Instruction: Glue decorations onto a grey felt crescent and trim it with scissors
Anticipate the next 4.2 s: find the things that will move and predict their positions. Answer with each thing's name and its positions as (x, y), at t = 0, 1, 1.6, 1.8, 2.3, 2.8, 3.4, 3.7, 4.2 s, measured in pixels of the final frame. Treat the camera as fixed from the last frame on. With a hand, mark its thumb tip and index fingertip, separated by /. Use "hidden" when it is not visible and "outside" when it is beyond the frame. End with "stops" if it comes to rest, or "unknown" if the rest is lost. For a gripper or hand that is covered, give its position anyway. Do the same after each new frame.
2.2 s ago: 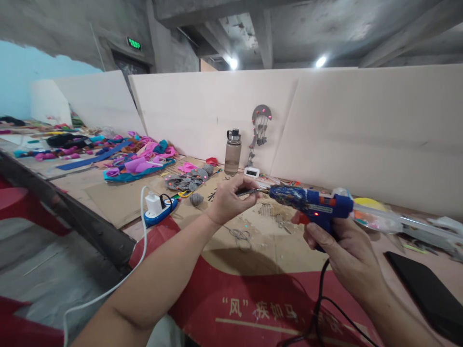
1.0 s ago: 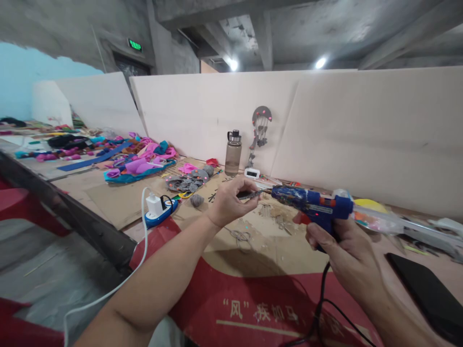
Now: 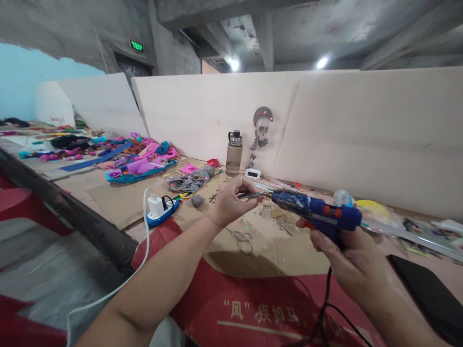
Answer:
blue hot glue gun: (322, 212) (333, 212) (328, 216) (330, 213) (331, 213) (329, 216) (330, 214) (326, 214) (326, 215)

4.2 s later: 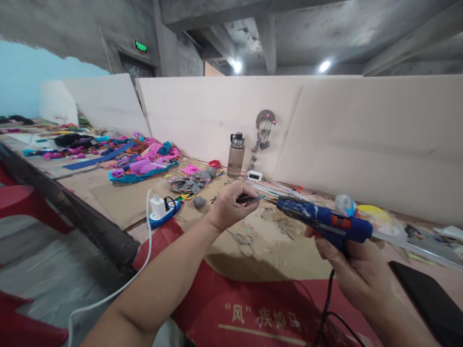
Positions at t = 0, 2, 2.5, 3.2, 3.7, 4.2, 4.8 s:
blue hot glue gun: (329, 221) (327, 210) (325, 210) (322, 210) (318, 210) (320, 210) (329, 208)
grey felt crescent: (246, 200) (256, 222) (255, 221) (255, 219) (253, 213) (255, 217) (256, 195)
left hand: (257, 200)/(254, 198) (270, 194)/(261, 197) (272, 195)/(262, 197) (264, 196)/(259, 196) (262, 191)/(256, 191) (268, 193)/(259, 193) (267, 201)/(260, 190)
right hand: (318, 237)/(311, 234) (314, 228)/(311, 228) unknown

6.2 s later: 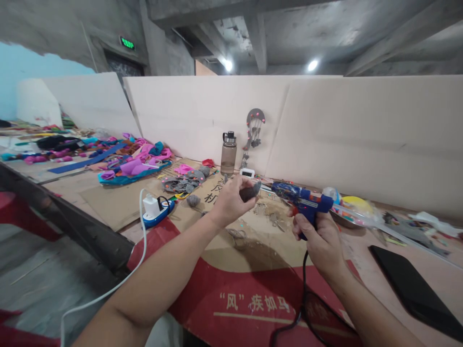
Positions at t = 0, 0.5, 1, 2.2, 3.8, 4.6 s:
blue hot glue gun: (305, 200) (304, 200) (302, 202) (301, 203) (324, 210) hidden
grey felt crescent: (249, 193) (245, 191) (242, 214) (246, 213) (300, 205) (279, 215)
left hand: (255, 199)/(250, 188) (253, 183)/(245, 180) (254, 188)/(248, 184) (259, 187)/(251, 185) (295, 216)/(284, 211) (285, 213)/(276, 215)
right hand: (296, 212)/(295, 215) (297, 211)/(296, 215) (294, 214)/(292, 217) (292, 215)/(289, 218) (300, 208)/(312, 206) unknown

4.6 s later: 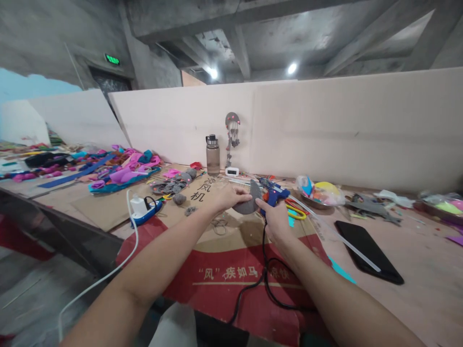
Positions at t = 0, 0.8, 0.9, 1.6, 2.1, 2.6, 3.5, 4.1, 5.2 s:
grey felt crescent: (250, 200) (235, 195) (235, 194) (236, 191) (229, 184) (231, 197) stops
left hand: (254, 198)/(250, 202) (236, 190)/(230, 197) (235, 190)/(228, 196) (235, 188)/(225, 193) (235, 177)/(236, 189) (236, 179)/(239, 184) (233, 177)/(241, 178) stops

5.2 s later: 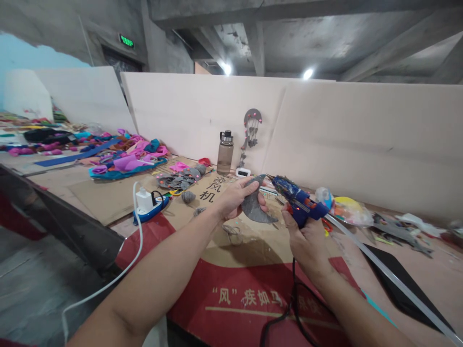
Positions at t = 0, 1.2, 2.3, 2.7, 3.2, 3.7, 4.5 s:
grey felt crescent: (252, 204) (252, 204) (249, 203) (247, 208) (249, 206) (252, 200) (255, 181)

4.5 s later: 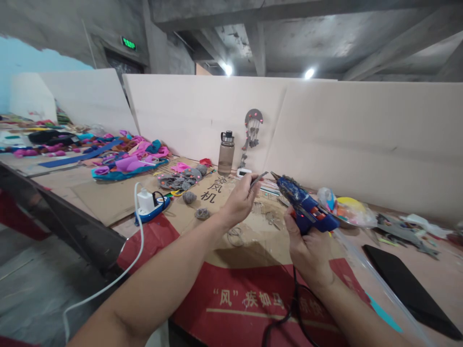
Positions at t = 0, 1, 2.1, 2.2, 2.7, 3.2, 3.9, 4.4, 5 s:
grey felt crescent: (256, 181) (258, 183) (254, 201) (253, 202) (248, 201) (250, 207) stops
left hand: (263, 182)/(263, 181) (264, 186)/(262, 179) (263, 180)/(265, 184) (263, 180)/(265, 184) (256, 175)/(258, 183) (261, 179)/(263, 187) stops

